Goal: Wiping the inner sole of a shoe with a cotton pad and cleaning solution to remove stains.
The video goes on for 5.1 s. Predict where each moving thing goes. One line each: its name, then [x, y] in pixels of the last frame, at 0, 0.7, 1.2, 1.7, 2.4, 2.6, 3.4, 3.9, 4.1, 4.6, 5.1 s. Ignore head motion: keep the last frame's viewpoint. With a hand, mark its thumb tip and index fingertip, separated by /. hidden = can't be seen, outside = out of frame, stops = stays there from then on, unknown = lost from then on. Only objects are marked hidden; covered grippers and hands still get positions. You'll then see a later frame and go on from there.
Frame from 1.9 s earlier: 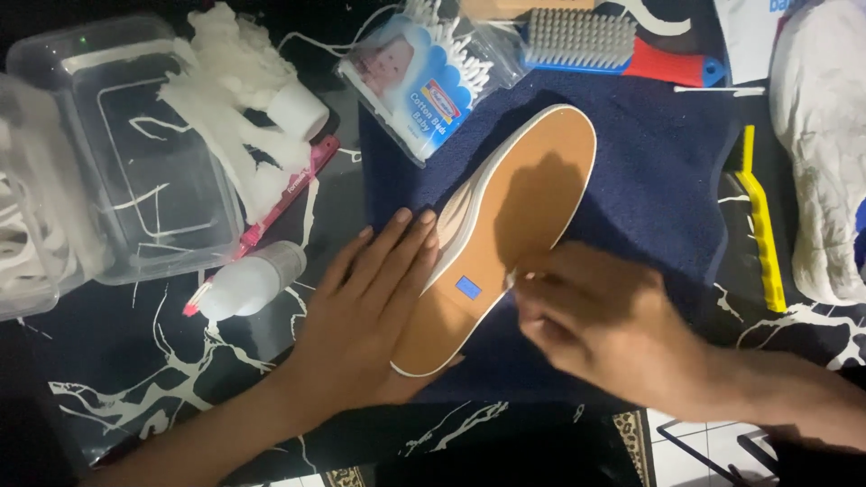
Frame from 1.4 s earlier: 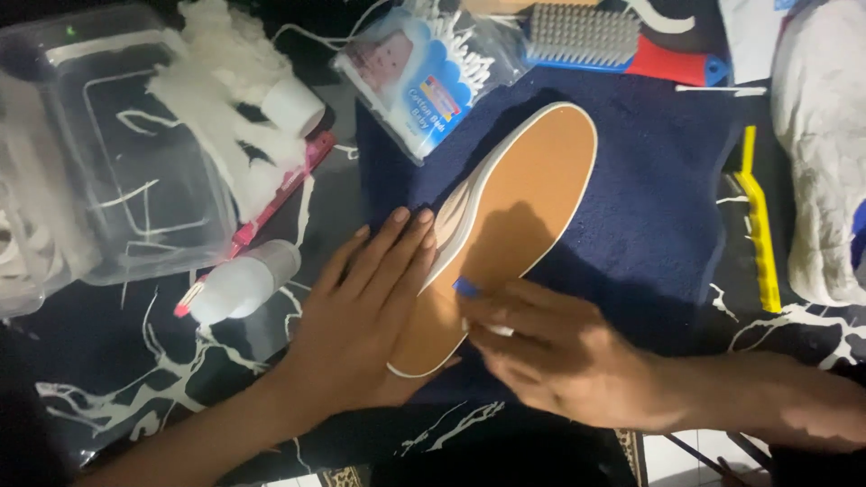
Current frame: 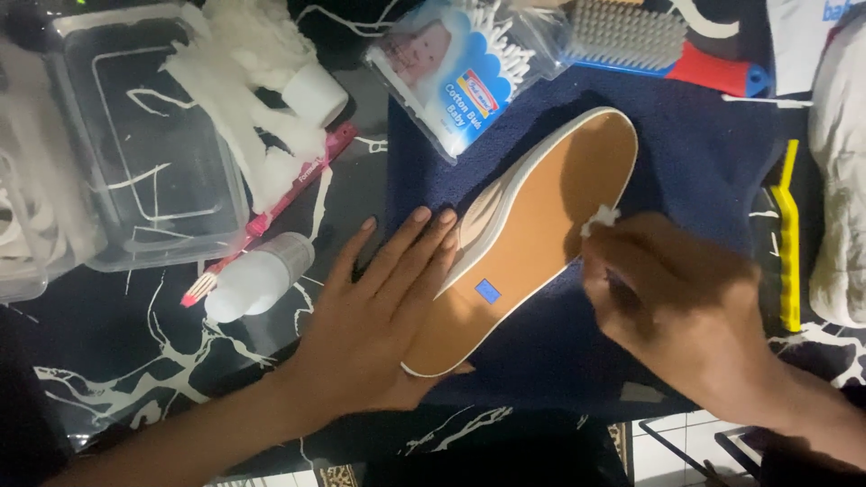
small white cotton wad: [599, 219] [517, 306] [521, 381] [627, 215] [672, 164] [656, 133] [640, 156] [632, 187] [623, 210] [570, 274] [560, 258]
right hand: [591, 242]/[586, 254] [515, 316]/[509, 316] [520, 375]/[519, 374] [642, 209]/[642, 179] [644, 166]/[657, 160] [664, 123]/[663, 126] [639, 152]/[641, 152] [639, 217]/[628, 204] [615, 231]/[623, 249] [572, 308]/[567, 300] [505, 221]/[521, 208]

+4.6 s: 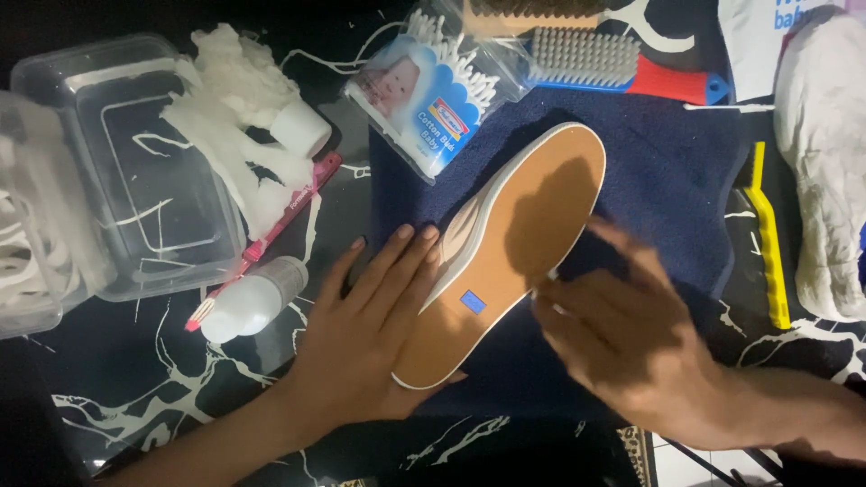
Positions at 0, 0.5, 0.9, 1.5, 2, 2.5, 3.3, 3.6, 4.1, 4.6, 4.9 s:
small white cotton wad: [544, 281] [537, 266] [577, 122] [551, 228] [530, 318] [589, 100] [581, 177] [613, 141] [590, 155] stops
right hand: [547, 314]/[543, 306] [483, 234]/[497, 221] [575, 126]/[577, 119] [591, 192]/[570, 187] [552, 315]/[541, 301] [608, 102]/[603, 109] [616, 172]/[596, 178] [637, 121]/[629, 120] [620, 165]/[590, 159] [633, 184]/[597, 167] [613, 168]/[595, 163]

